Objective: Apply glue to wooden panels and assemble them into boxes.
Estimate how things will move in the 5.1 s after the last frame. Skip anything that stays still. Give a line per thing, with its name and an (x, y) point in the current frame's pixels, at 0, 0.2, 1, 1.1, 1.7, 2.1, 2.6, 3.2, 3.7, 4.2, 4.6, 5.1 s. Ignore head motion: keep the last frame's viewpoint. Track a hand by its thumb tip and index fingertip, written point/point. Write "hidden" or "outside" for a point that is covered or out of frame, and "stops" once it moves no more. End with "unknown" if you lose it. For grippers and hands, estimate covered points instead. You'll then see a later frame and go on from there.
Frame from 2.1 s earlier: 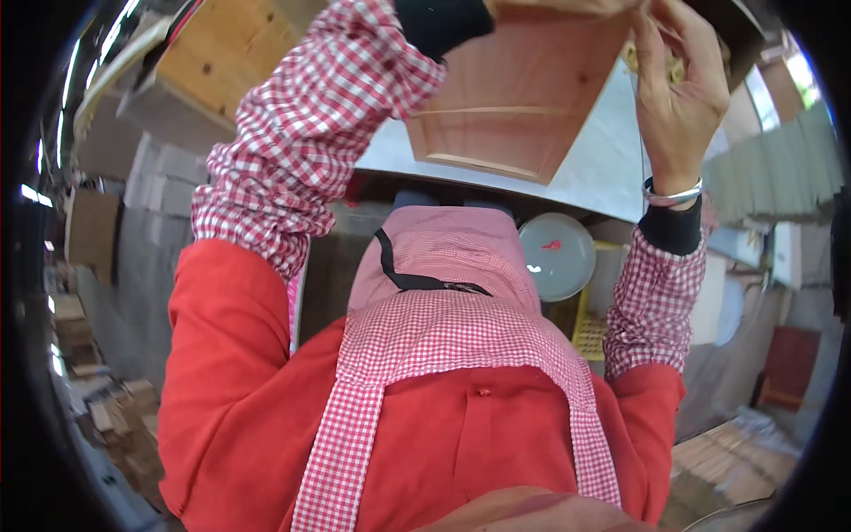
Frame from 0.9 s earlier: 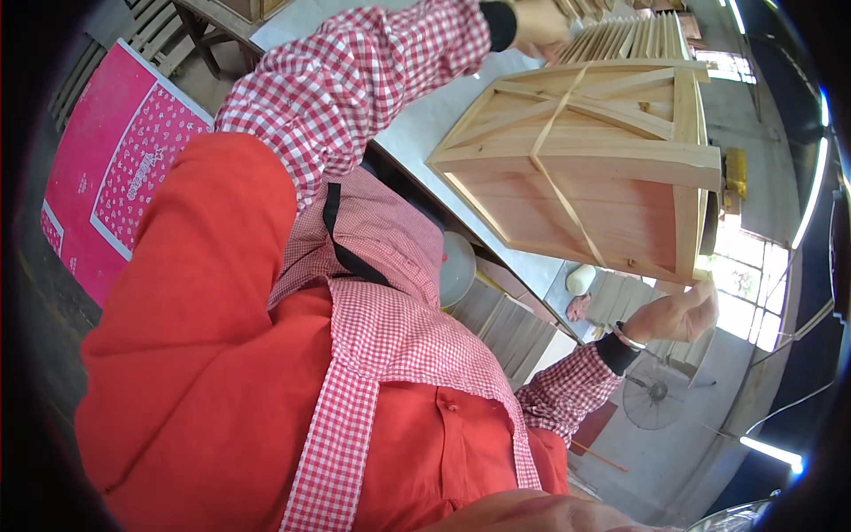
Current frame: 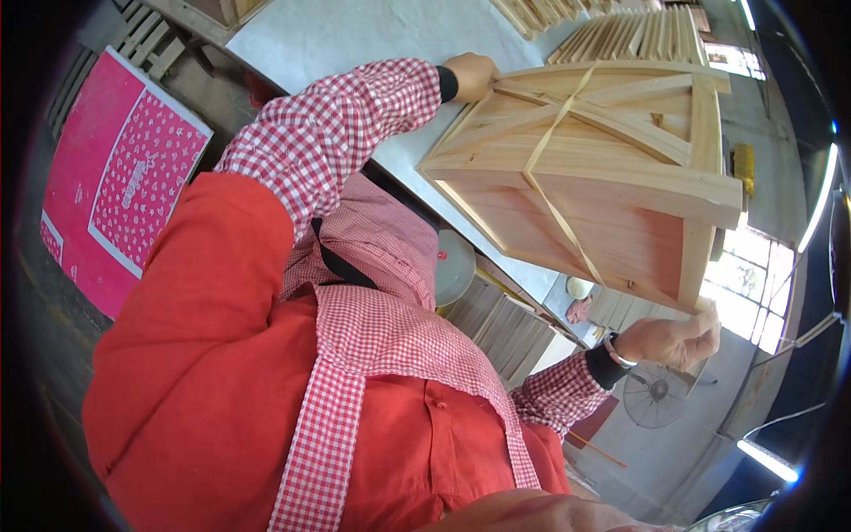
wooden box: (585, 180) (619, 176) (827, 192) hidden (803, 193) (825, 202) hidden hidden hidden hidden (797, 120) (773, 92)
left hand: (490, 84)/(490, 85) (487, 79)/(483, 77) (793, 189)/(800, 177) (814, 208)/(813, 196) unknown
right hand: (710, 313)/(704, 308) (722, 316)/(717, 307) (762, 276)/(763, 269) (773, 283)/(771, 281) (790, 181)/(784, 179) (807, 193)/(802, 188) (796, 321)/(786, 329) (808, 220)/(796, 224) (796, 129)/(791, 133) (798, 118)/(794, 125) (782, 122)/(775, 124) (782, 176)/(766, 159)

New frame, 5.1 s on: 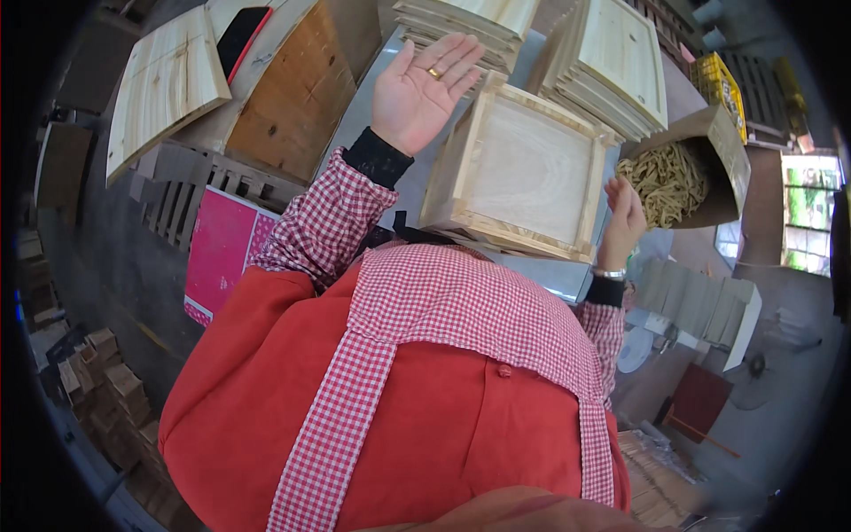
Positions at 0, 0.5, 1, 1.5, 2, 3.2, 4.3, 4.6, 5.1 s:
wooden box: (519, 173) (484, 144) (535, 140) stops
left hand: (407, 42)/(459, 38) (396, 19)/(451, 27) (387, 32)/(506, 46) (437, 73)/(559, 157) (421, 71)/(539, 136) (423, 123)/(526, 220) (421, 121)/(523, 195) (429, 131)/(519, 200) (420, 135)/(508, 198)
right hand: (625, 188)/(616, 177) (557, 226)/(556, 220) (630, 144)/(665, 126) (517, 177)/(531, 169) (517, 196)/(517, 180) (501, 216)/(496, 190) (503, 200)/(501, 192) (507, 189)/(501, 181) (484, 204)/(480, 197)

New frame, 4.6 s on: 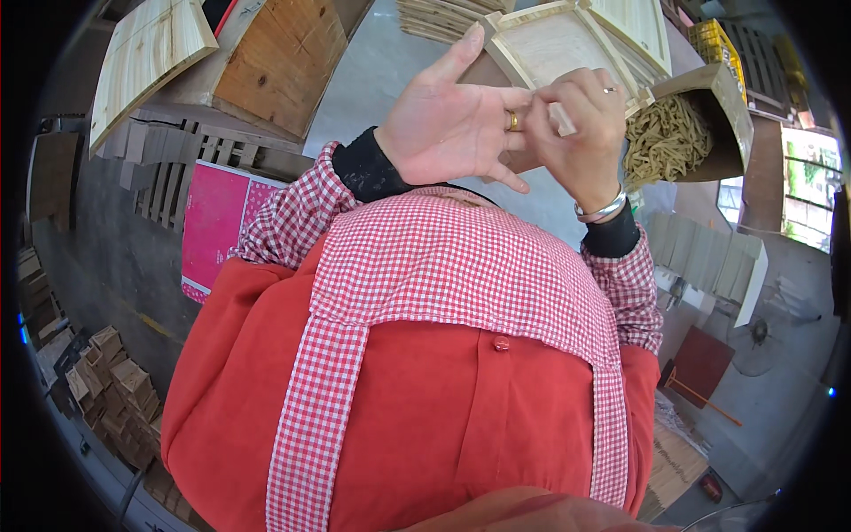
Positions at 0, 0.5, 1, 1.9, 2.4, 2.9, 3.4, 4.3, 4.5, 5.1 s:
wooden box: (556, 66) (556, 66) (556, 66) (556, 66) (572, 79) (570, 84) (547, 61) (591, 100) (575, 109) (567, 97)
pink rag: hidden hidden hidden hidden (644, 235) (644, 235) (644, 235) (727, 129) (684, 109) (651, 184)
left hand: (470, 25)/(566, 112) (457, 33)/(552, 110) (433, 58)/(507, 94) (438, 13)/(444, 27) (562, 7)/(560, 18) (534, 40)/(530, 35) (557, 21)/outside (685, 111)/(672, 60) (677, 114)/(662, 63) (683, 108)/(691, 67)
right hand: (550, 102)/(545, 91) (525, 117)/(523, 106) (531, 103)/(540, 102) (631, 150)/(622, 145) (637, 114)/(623, 110) (645, 107)/(638, 97) (650, 123)/(649, 118) (707, 120)/(713, 111) (671, 91)/(668, 79) (631, 188)/(642, 175)

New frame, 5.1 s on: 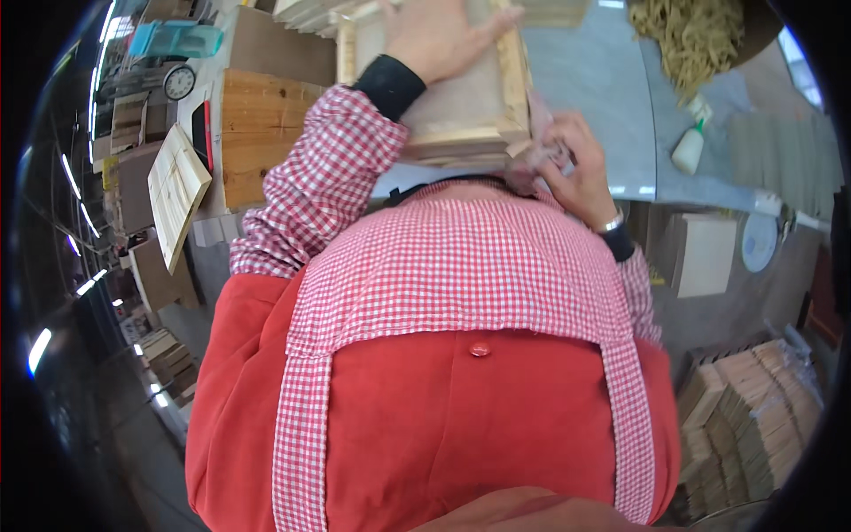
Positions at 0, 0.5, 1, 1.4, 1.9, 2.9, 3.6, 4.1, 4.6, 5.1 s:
wooden box: (445, 93) (432, 148) (432, 148) (432, 148) (432, 148) (401, 137) (409, 147) (440, 154) (403, 131) (453, 147)
pink rag: (543, 149) (292, 97) (243, 159) (276, 115) (299, 81) (704, 195) (687, 188) stops
left hand: (518, 19)/outside (237, 82)/(330, 38) (212, 155)/(269, 123) (209, 160)/(276, 127) (230, 241)/(266, 177) (307, 188)/(312, 196) (283, 121)/(302, 114) (302, 124)/(328, 125) (267, 141)/(287, 132) (279, 182)/(297, 170)
right hand: (547, 158)/(548, 136) (319, 95)/(295, 74) (248, 144)/(242, 132) (263, 83)/(275, 76) (279, 75)/(287, 59) (705, 171)/(719, 186) (391, 73)/(401, 73) (400, 77)/(413, 89) (398, 149)/(406, 149) (399, 81)/(418, 96)

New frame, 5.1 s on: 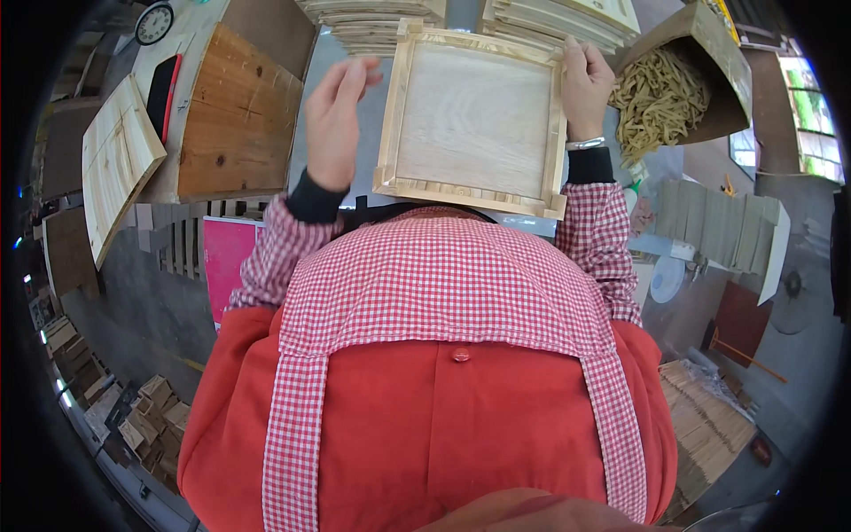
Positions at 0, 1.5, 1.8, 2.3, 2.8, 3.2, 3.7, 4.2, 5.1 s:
wooden box: (475, 122) (471, 111) (504, 104) (489, 113) (466, 98) (465, 104) (471, 105) (483, 116) (483, 116)
tan rubber band: hidden hidden hidden hidden (594, 139) (663, 79) (661, 89) (657, 49) (531, 117)
left hand: (353, 67)/(375, 66) outside outside outside/(418, 6) outside/(403, 2) outside/(406, 8) outside/(415, 14) (422, 3)/outside (291, 124)/(321, 140)
right hand: (566, 45)/(566, 66) (528, 91)/(529, 81) (608, 90)/(606, 93) (614, 107)/(614, 109) (584, 149)/(584, 155) (656, 90)/(655, 94) (662, 87)/(664, 94) (660, 66)/(661, 65) (537, 120)/(535, 120)

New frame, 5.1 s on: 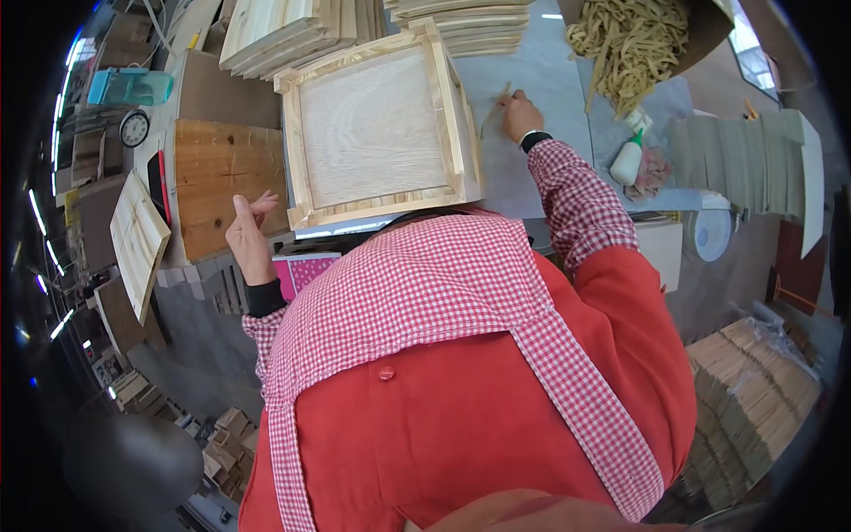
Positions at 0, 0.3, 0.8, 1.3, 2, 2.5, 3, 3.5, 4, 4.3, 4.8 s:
wooden box: (379, 130) (379, 130) (379, 130) (379, 130) (379, 130) (379, 130) (379, 130) (379, 130) (426, 75) (466, 76) (371, 99)
tan rubber band: (497, 106) (491, 100) (352, 194) (331, 131) (361, 129) (354, 193) (376, 169) (371, 127) hidden hidden hidden
left hand: (237, 199)/(269, 199) (235, 207)/(254, 198) (349, 184)/(329, 134) (274, 156)/(260, 167) (285, 156)/(274, 159) (296, 248)/(278, 220) (306, 188)/(295, 184) (280, 139)/(280, 106) (355, 124)/(381, 90) (328, 49)/(339, 37) (284, 54)/(298, 37)
right hand: (502, 108)/(503, 108) (506, 106)/(508, 104) (380, 194)/(379, 190) (427, 112)/(458, 98) (470, 156)/(505, 141) (478, 230)/(480, 189) (471, 155)/(476, 145) (487, 111)/(497, 98) (539, 55)/(524, 68) (556, 20)/(551, 20) (417, 7)/outside

